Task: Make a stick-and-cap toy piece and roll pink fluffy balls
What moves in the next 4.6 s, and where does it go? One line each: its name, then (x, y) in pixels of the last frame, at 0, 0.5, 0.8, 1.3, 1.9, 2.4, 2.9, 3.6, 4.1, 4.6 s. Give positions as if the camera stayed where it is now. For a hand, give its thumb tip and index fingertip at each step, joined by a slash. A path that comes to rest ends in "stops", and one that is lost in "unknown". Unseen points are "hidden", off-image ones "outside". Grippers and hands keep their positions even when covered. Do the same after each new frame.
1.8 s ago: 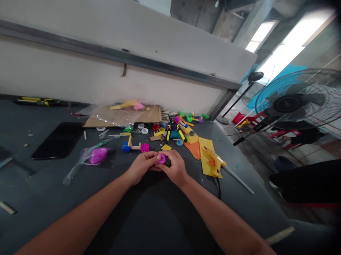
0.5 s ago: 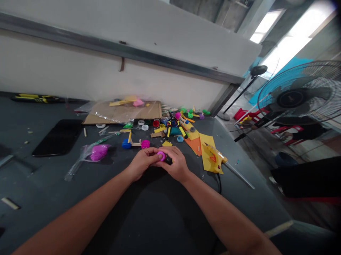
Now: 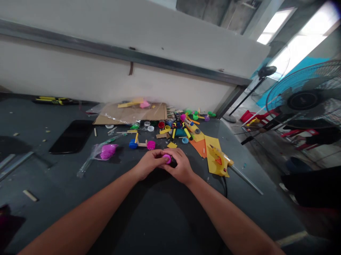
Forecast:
left hand: (170, 158)/(171, 156) (169, 155)/(170, 153) (169, 156)/(170, 152) (169, 156)/(170, 153) (167, 154)/(169, 156) (168, 154)/(169, 155) (168, 153)/(169, 155) (169, 154)/(169, 159) (168, 153)/(169, 158) (167, 152)/(169, 157)

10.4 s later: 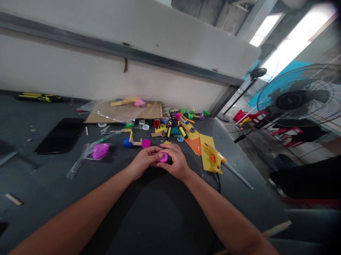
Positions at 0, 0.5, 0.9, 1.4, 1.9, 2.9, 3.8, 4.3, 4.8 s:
left hand: (164, 155)/(165, 152) (164, 155)/(165, 151) (161, 149)/(165, 149) (164, 154)/(164, 156) (164, 153)/(163, 159) (166, 162)/(166, 167) (163, 153)/(164, 157) (166, 158)/(164, 155) (165, 156)/(163, 156)
right hand: (157, 164)/(159, 153) (157, 164)/(160, 153) (164, 156)/(165, 149) (168, 150)/(168, 153) (162, 159)/(163, 152) (139, 141)/(139, 140) (164, 160)/(163, 151) (167, 159)/(163, 156) (167, 160)/(164, 158)

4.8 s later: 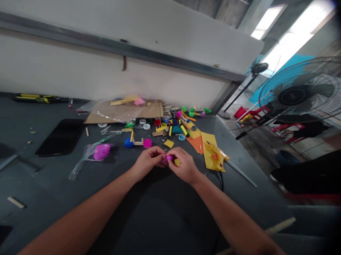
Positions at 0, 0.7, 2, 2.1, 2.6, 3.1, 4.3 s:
pink clay ball: (168, 159) (168, 159) (170, 158) (170, 160) (173, 160) (178, 162) (149, 158)
small pink clay piece: hidden hidden hidden hidden hidden (165, 162) (111, 167)
left hand: (168, 156)/(165, 155) (169, 158)/(165, 155) (167, 156)/(166, 154) (167, 156)/(166, 154) (169, 159)/(167, 158) (171, 165)/(168, 164) (120, 157)/(126, 163)
right hand: (170, 159)/(167, 157) (168, 160)/(166, 158) (169, 160)/(168, 151) (169, 161)/(165, 155) (168, 162)/(164, 155) (171, 168)/(171, 167) (147, 160)/(146, 154)

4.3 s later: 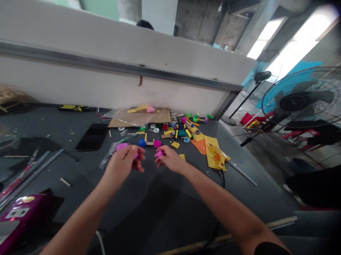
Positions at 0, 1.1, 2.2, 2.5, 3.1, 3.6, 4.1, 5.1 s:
pink clay ball: (159, 154) (145, 164) (166, 160) (167, 160) (167, 161) (168, 162) (170, 170) (165, 163)
left hand: (141, 148)/(144, 154) (146, 159)/(151, 163) (166, 159)/(168, 161) (166, 159)/(168, 161) (167, 160)/(166, 160) (165, 161)/(163, 162) (157, 158)/(159, 158) (117, 147)/(121, 139)
right hand: (158, 155)/(157, 150) (148, 164)/(142, 154) (164, 165)/(162, 156) (164, 164)/(163, 158) (165, 165)/(163, 158) (167, 163)/(163, 161) (168, 166)/(168, 168) (163, 167)/(164, 162)

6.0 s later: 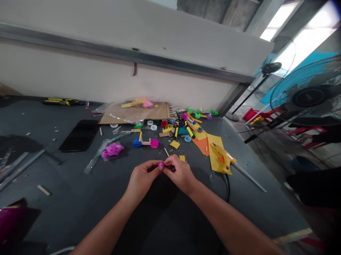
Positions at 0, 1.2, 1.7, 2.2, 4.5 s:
left hand: (164, 166)/(165, 162) (153, 158)/(161, 157) (165, 165)/(170, 157) unknown
right hand: (163, 169)/(164, 164) (155, 174)/(154, 166) (142, 198)/(151, 160) (135, 225)/(139, 172) (140, 209)/(144, 163)

